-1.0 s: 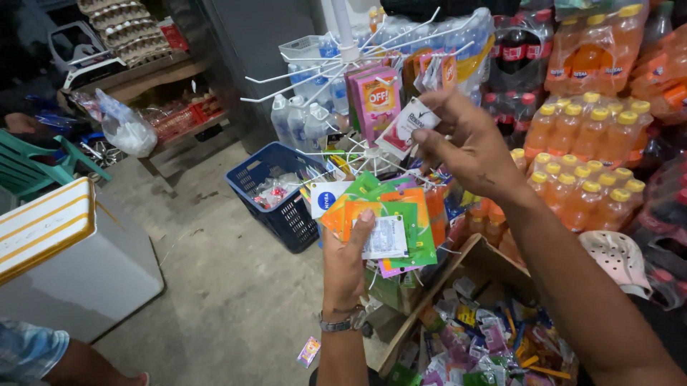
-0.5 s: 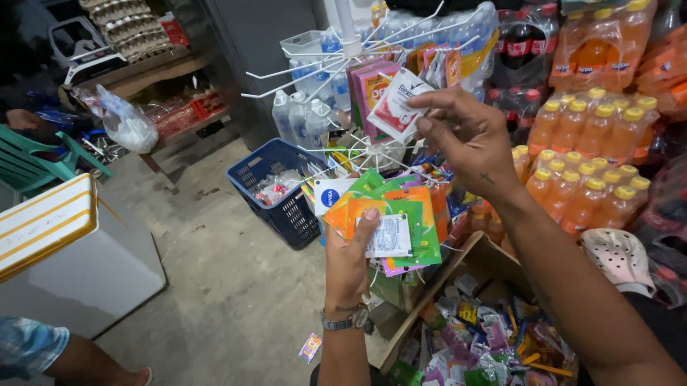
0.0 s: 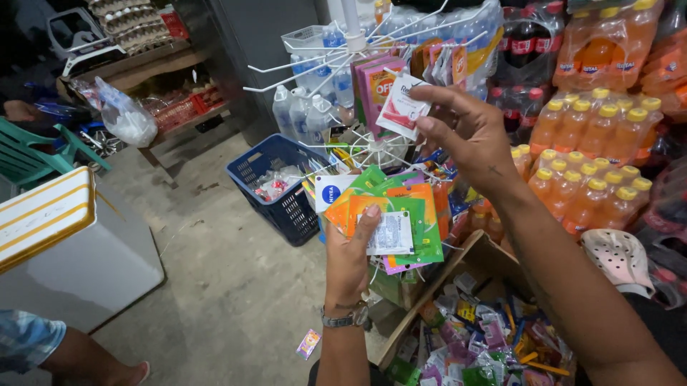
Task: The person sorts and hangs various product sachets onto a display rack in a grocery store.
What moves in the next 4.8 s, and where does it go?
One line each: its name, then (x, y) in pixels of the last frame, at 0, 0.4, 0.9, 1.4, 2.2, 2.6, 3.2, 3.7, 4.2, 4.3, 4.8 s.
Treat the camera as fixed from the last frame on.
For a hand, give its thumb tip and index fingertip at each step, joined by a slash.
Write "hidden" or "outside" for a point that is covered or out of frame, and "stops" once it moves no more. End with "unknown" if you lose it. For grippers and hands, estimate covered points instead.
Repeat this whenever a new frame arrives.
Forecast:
white and red Rexona sachet: (405, 105) (391, 99) (391, 94) (391, 94) (391, 94) (391, 94) (391, 94) (391, 94) (391, 94) hidden hidden
white and teal Rexona sachet: (389, 233) (391, 232) (388, 228) (385, 184) (443, 99) (420, 84) (397, 95) (379, 101) stops
orange and green OFF! sachet: (386, 206) (389, 205) (385, 202) (387, 198) (390, 190) (384, 191) (382, 190) (383, 189) (409, 137) (424, 103) (426, 96)
purple OFF! sachet: hidden hidden hidden hidden hidden hidden hidden (408, 220) (418, 213) stops
orange and green OFF! sachet: (425, 240) (426, 240) (419, 247) (421, 229) (419, 229) (416, 228) (415, 229) hidden hidden hidden hidden
right hand: (424, 123)/(414, 97) (421, 120)/(401, 97) (391, 245)/(368, 182) (393, 197)/(384, 161) (451, 103)/(465, 89) (437, 102)/(426, 92) (410, 133)/(383, 117) (393, 179)/(383, 146) (421, 158)/(410, 127) (438, 127)/(437, 105) (442, 112)/(444, 93)

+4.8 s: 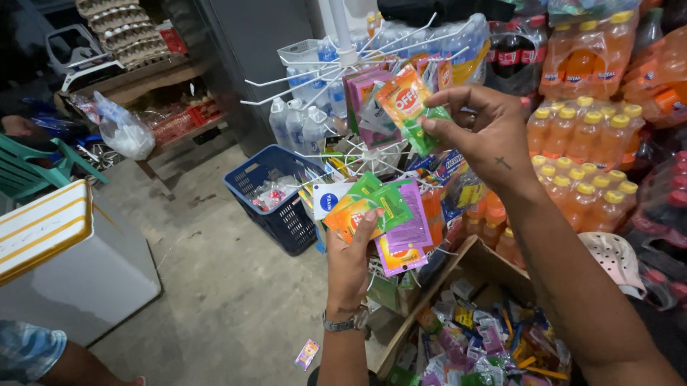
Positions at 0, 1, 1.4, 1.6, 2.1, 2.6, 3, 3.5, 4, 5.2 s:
orange and green OFF! sachet: (412, 108) (379, 112) (379, 112) (379, 112) (379, 112) hidden hidden hidden hidden hidden
orange and green OFF! sachet: (388, 207) (382, 202) (390, 163) (416, 108) (404, 116) (379, 119) (379, 119) (379, 119) (379, 119) hidden
purple OFF! sachet: (410, 219) (410, 224) (411, 220) (407, 220) (404, 220) (397, 214) (405, 205) (432, 102) (398, 118) (380, 102)
orange and green OFF! sachet: hidden (356, 211) (364, 207) (360, 206) (359, 206) (349, 206) (348, 206) (348, 206) (350, 207) (384, 139)
left hand: (370, 213)/(364, 193) (374, 214)/(374, 201) (384, 218)/(380, 200) (379, 218)/(375, 198) (377, 218)/(367, 192) (369, 218)/(359, 195) (368, 216)/(357, 192) (368, 217)/(357, 194) (369, 217)/(357, 193) (381, 218)/(373, 200)
right hand: (429, 123)/(430, 105) (387, 231)/(360, 183) (398, 182)/(396, 157) (411, 138)/(421, 95) (406, 135)/(411, 94) (394, 160)/(396, 146) (400, 201)/(385, 164) (443, 107)/(458, 105) (414, 143)/(414, 131) (401, 154)/(406, 133)

